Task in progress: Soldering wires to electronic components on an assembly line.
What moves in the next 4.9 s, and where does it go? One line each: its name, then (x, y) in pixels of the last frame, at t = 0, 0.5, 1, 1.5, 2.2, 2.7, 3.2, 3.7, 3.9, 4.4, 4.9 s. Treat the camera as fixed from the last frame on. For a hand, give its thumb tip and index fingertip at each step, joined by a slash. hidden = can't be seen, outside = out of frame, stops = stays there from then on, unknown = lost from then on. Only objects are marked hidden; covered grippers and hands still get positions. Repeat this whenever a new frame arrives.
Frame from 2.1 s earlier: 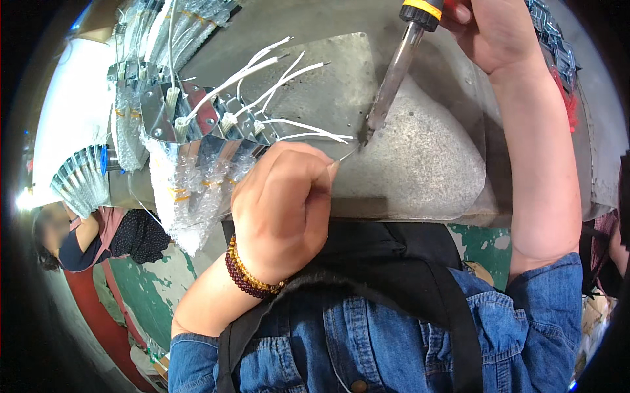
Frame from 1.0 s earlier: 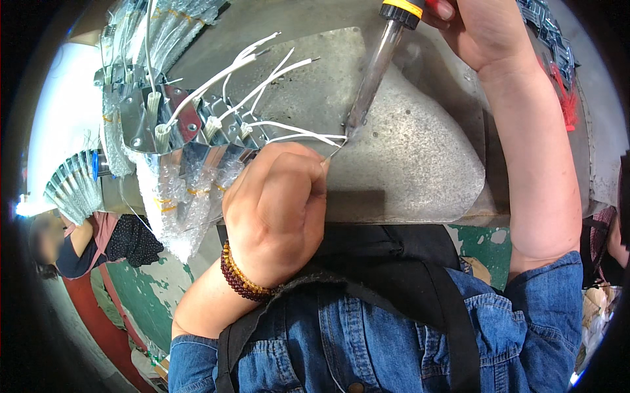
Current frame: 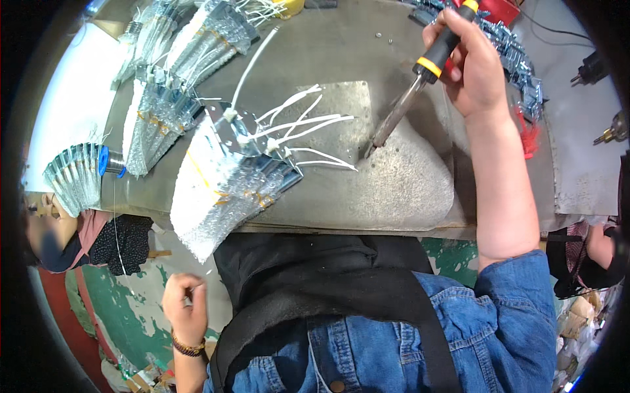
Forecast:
soldering iron with black and yellow handle: (421, 81) (406, 86) (420, 82) (435, 76) (444, 70) (450, 63) (446, 68) (445, 69) (450, 51) outside outside
left hand: (198, 284)/(197, 287) (179, 280)/(174, 275) (299, 256)/(302, 243) (316, 253)/(319, 247) (232, 269)/(237, 275) (235, 275)/(248, 273) (291, 316)/(311, 298) (319, 262)/(315, 258) (304, 250)/(300, 247) (217, 268)/(221, 279) (175, 285)/(175, 292)
right hand: (451, 16)/(438, 21) (425, 24)/(420, 36) (443, 17)/(429, 22) (458, 14)/(445, 17) (464, 16)/(451, 15) (468, 14)/(453, 14) (465, 12)/(452, 13) (467, 9)/(453, 13) (488, 1)/(473, 5) outside (399, 18)/(389, 2)

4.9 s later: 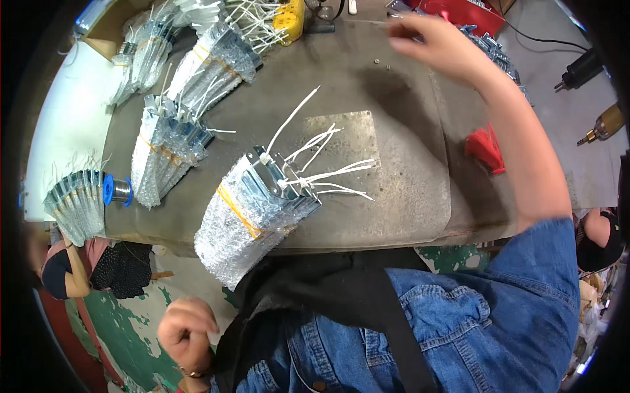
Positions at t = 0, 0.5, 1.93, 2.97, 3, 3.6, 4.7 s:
large bubble-wrapped bundle of wired metal plates: (251, 211) (251, 211) (258, 204) (213, 187) (207, 185) (181, 199) (195, 200)
left hand: (205, 316)/(207, 323) outside (263, 245)/(218, 168) (245, 250)/(167, 164) (241, 249)/(159, 164) (224, 249)/(129, 176) (221, 247)/(156, 184)
right hand: (398, 45)/(387, 28) (390, 184)/(370, 181) (454, 202)/(458, 197) (452, 197)/(457, 190) stops

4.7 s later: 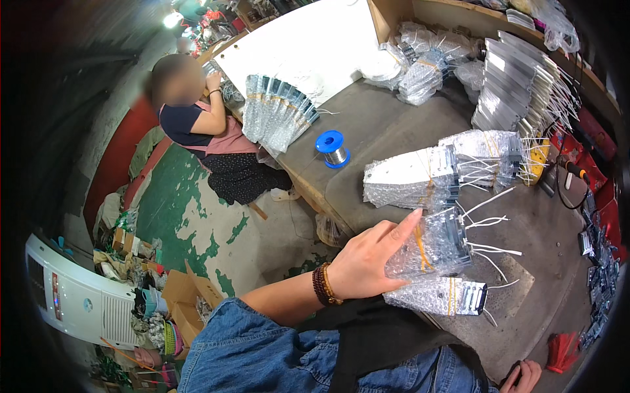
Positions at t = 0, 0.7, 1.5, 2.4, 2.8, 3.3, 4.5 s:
large bubble-wrapped bundle of wired metal plates: (429, 246) (366, 223) (377, 60) (426, 80) (432, 90) stops
small bubble-wrapped bundle of wired metal plates: (438, 297) (438, 297) (438, 297) (438, 297) (438, 297) (446, 291) (425, 64)
left hand: (401, 281)/(415, 209) (367, 278)/(336, 188) (377, 94)/(355, 38) (428, 116)/(422, 77) (445, 98)/(438, 66) (418, 304)/(447, 285) (432, 89)/(425, 70)
right hand: (520, 363)/(524, 361) (533, 343)/(539, 334) (522, 350)/(532, 341) (517, 359)/(526, 350) (518, 353)/(527, 345) (513, 360)/(522, 352) (513, 354)/(520, 346)

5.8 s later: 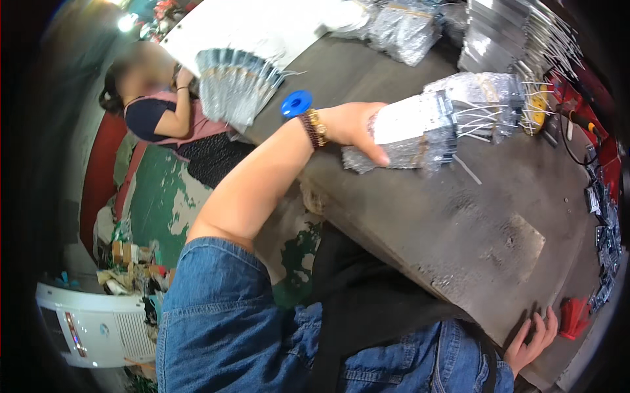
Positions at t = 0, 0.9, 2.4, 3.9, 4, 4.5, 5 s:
soldering iron with black and yellow handle: (579, 120) (579, 120) (579, 120) (579, 120) (579, 120) (579, 120) (602, 160)
thin solder wire: hidden hidden hidden (359, 229) (367, 264) (373, 263) (474, 200)
large bubble-wrapped bundle of wired metal plates: (408, 133) (449, 211) (452, 234) (436, 228) stops
left hand: (386, 167)/(406, 130) (436, 245)/(466, 149) (432, 259)/(480, 195) (348, 282)/(373, 272) (359, 272)/(381, 267) (410, 296)/(429, 291) (515, 238)/(529, 227)
right hand: (533, 325)/(539, 317) (463, 289)/(472, 264) (452, 298)/(454, 273) (347, 358)/(340, 309) (355, 359)/(341, 326) (610, 212)/(605, 203) (614, 135)/(616, 137)

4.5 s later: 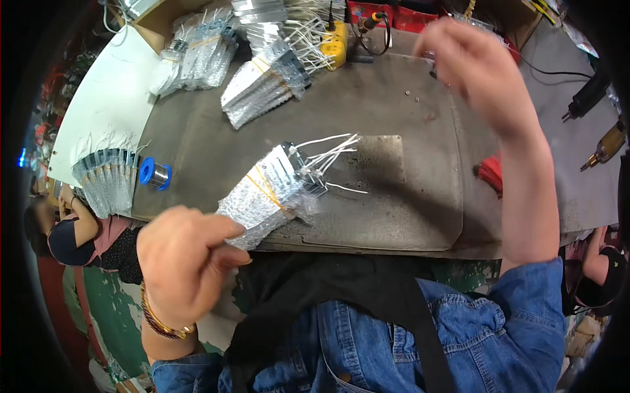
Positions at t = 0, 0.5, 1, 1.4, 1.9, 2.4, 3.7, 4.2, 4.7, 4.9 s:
soldering iron with black and yellow handle: (369, 24) (413, 28) (443, 107) (449, 86) (456, 77) (451, 77) (444, 73) (447, 82) (452, 74) (449, 72)
thin solder wire: (236, 248) (279, 147) (334, 154) (324, 235) stops
left hand: (238, 248)/(233, 232) (278, 144)/(284, 125) (319, 144)/(325, 135) (339, 270)/(340, 229) (325, 321)/(360, 311) (334, 356)/(362, 348) (356, 295)/(353, 287) (355, 329)/(360, 323) (350, 323)/(352, 314) (352, 314)/(355, 307)
right hand: (424, 49)/(417, 50) outside (492, 75)/(470, 72) (499, 76)/(486, 77) (499, 73)/(483, 71) (495, 70)/(477, 69) (496, 65)/(482, 66) (498, 65)/(486, 70) (497, 64)/(483, 66) (496, 65)/(483, 66)

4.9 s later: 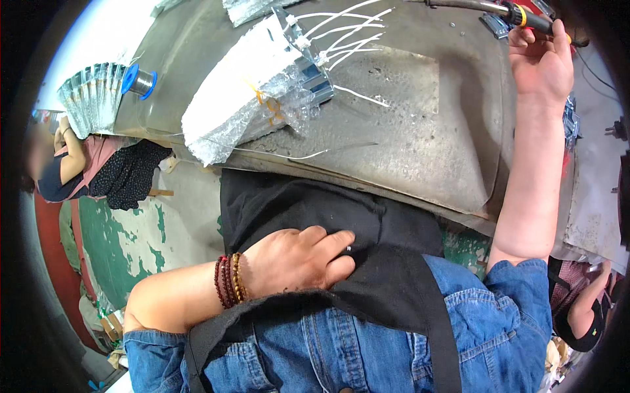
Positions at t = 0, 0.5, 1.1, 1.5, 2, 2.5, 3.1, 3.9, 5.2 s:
soldering iron with black and yellow handle: (504, 10) (510, 13) (516, 14) (514, 13) (512, 12) (510, 13) (516, 19) (495, 22) (492, 25)
thin solder wire: (309, 156) (309, 156) (309, 156) (309, 156) (309, 156) (309, 156) (309, 156) (309, 156) (345, 185)
left hand: (335, 269)/(339, 261) (341, 277)/(340, 264) (324, 286)/(337, 274) (326, 277)/(347, 254) (327, 281)/(334, 263) (321, 273)/(328, 263) (318, 267)/(333, 260) (304, 231)/(298, 193) (303, 208)/(321, 179)

